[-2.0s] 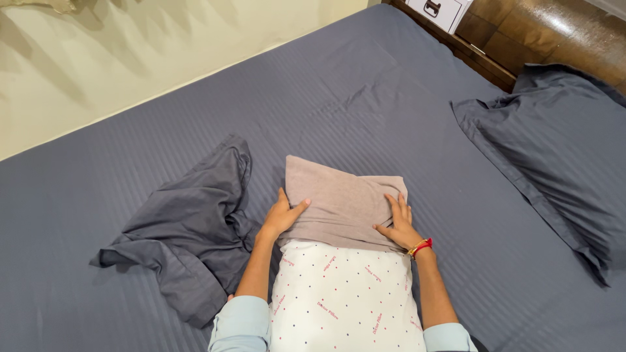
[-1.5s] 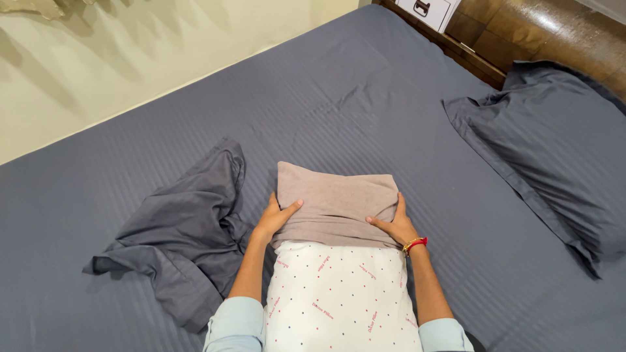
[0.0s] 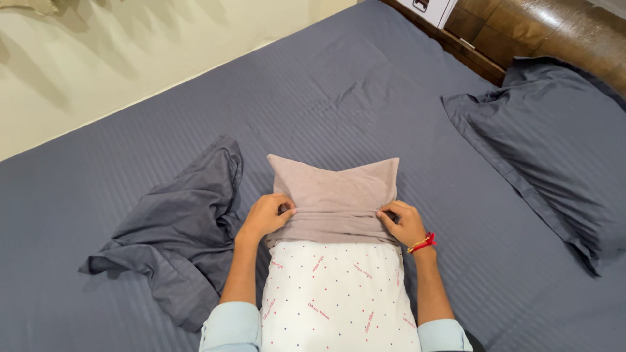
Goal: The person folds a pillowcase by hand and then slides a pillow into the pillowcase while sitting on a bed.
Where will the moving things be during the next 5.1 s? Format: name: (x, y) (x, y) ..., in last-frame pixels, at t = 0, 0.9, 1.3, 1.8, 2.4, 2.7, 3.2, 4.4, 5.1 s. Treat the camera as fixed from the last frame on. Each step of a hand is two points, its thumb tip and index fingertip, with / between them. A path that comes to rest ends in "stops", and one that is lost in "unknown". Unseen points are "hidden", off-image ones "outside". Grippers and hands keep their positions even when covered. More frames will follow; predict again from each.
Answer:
beige pillowcase: (335, 205) (335, 210) (338, 219) (339, 214) (337, 213) (335, 215) (336, 212) stops
left hand: (292, 213)/(290, 210) (275, 217)/(273, 210) (281, 214)/(280, 212) (302, 219)/(299, 219) (298, 214)/(293, 211) (291, 218)/(289, 209) (289, 216)/(284, 201) (289, 203)/(272, 214) (292, 221)/(290, 220)
right hand: (380, 214)/(383, 213) (397, 220)/(394, 220) (400, 223)/(398, 227) (383, 220)/(390, 222) (377, 216)/(380, 210) (375, 223)/(380, 230) (385, 212)/(393, 211) (370, 205)/(387, 217) (377, 211)/(380, 209)

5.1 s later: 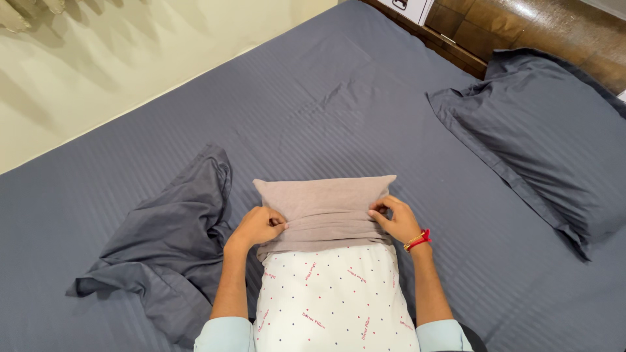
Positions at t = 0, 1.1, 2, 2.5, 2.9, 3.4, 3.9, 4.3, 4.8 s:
beige pillowcase: (326, 213) (302, 201) (307, 135) (319, 168) (339, 174) (342, 175) (350, 180) stops
white dotted pillow: (331, 291) (341, 284) (317, 257) (328, 255) (351, 256) (357, 247) (358, 258) (358, 269) (358, 271)
left hand: (286, 227)/(284, 226) (376, 222)/(336, 179) (279, 179)/(276, 171) (277, 214)/(273, 203) (309, 215)/(309, 203) (309, 214)/(308, 202) (307, 209)/(309, 204) (317, 213)/(315, 200) (313, 203)/(312, 202)
right hand: (370, 212)/(373, 210) (373, 198)/(362, 187) (374, 192)/(381, 171) (383, 205)/(388, 190) (381, 198)/(380, 188) (391, 201)/(390, 186) (400, 204)/(398, 201) (388, 209)/(391, 207) (385, 210)/(387, 205)

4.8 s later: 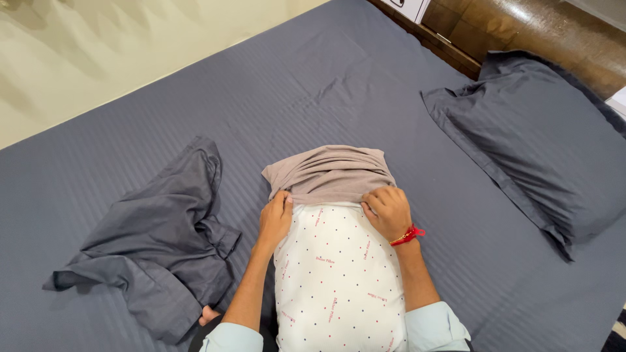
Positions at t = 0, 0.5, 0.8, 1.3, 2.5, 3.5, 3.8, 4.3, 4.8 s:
beige pillowcase: (331, 176) (330, 180) (327, 183) (318, 185) (325, 198) (333, 204) (332, 205) (326, 197) (324, 198)
white dotted pillow: (337, 269) (337, 274) (333, 274) (326, 277) (337, 286) (348, 301) (346, 302) (338, 289) (334, 288)
left hand: (290, 198)/(289, 198) (305, 210)/(307, 199) (280, 217)/(267, 207) (270, 218)/(271, 206) (279, 247)/(268, 244) (307, 254)/(312, 248) (299, 257)/(303, 244) (275, 248)/(268, 243) (273, 260)/(268, 247)
right hand: (364, 203)/(366, 198) (349, 221)/(349, 203) (354, 213)/(354, 197) (376, 218)/(384, 208) (387, 234)/(392, 228) (387, 240)/(382, 236) (389, 242)/(378, 233) (390, 234)/(391, 227) (386, 226)/(391, 221)

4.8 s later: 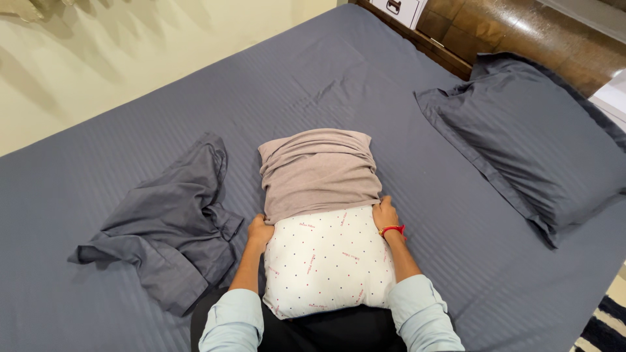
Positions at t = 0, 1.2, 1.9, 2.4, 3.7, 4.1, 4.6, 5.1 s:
left hand: (270, 227)/(267, 216) (269, 212)/(268, 201) (264, 215)/(261, 203) (274, 217)/(278, 207) (303, 209)/(301, 198) (297, 207)/(294, 210) (284, 203)/(284, 202) (293, 200)/(294, 195)
right hand: (376, 200)/(382, 196) (378, 213)/(379, 198) (376, 216)/(378, 198) (369, 212)/(359, 203) (354, 203)/(355, 200) (352, 200)/(356, 199) (353, 196)/(356, 194) (349, 198)/(351, 196)

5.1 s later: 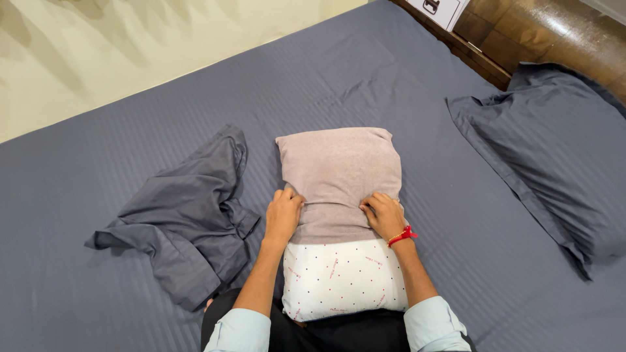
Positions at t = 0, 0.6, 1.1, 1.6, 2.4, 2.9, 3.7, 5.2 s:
beige pillowcase: (339, 184) (337, 183) (338, 187) (335, 188) (329, 187) (324, 191) (319, 192) (332, 196)
white dotted pillow: (342, 272) (344, 272) (345, 277) (344, 279) (345, 281) (343, 286) (333, 283) (340, 292)
left hand: (305, 206)/(306, 200) (305, 209)/(310, 198) (308, 207)/(306, 195) (307, 207)/(304, 203) (288, 215)/(288, 215) (296, 213)/(283, 212) (305, 208)/(300, 189) (305, 223)/(304, 221)
right hand: (361, 207)/(363, 205) (365, 205)/(366, 204) (352, 213)/(356, 207) (354, 205)/(357, 205) (350, 212)/(360, 211) (349, 213)/(360, 215) (373, 213)/(373, 206) (368, 214)/(370, 213)

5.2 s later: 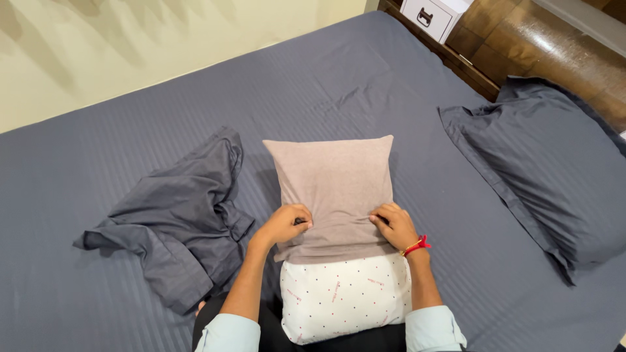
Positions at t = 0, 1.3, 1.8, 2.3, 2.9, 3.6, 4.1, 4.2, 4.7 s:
beige pillowcase: (335, 198) (334, 185) (331, 183) (335, 186) (329, 184) (332, 167) (338, 166) (340, 167) (327, 172)
white dotted pillow: (343, 291) (340, 272) (336, 275) (335, 280) (338, 275) (334, 248) (344, 251) (345, 251) (327, 253)
left hand: (308, 224)/(307, 223) (303, 215)/(283, 218) (305, 214)/(302, 212) (306, 205)/(277, 186) (305, 202)/(286, 191) (288, 204)/(281, 191) (304, 217)/(305, 198) (308, 213)/(310, 199) (275, 228)/(268, 220)
right hand: (369, 216)/(371, 215) (369, 211)/(395, 200) (349, 228)/(355, 216) (344, 245)/(344, 235) (369, 215)/(390, 200) (374, 204)/(384, 200) (343, 216)/(343, 208) (344, 216)/(342, 209) (382, 224)/(390, 214)

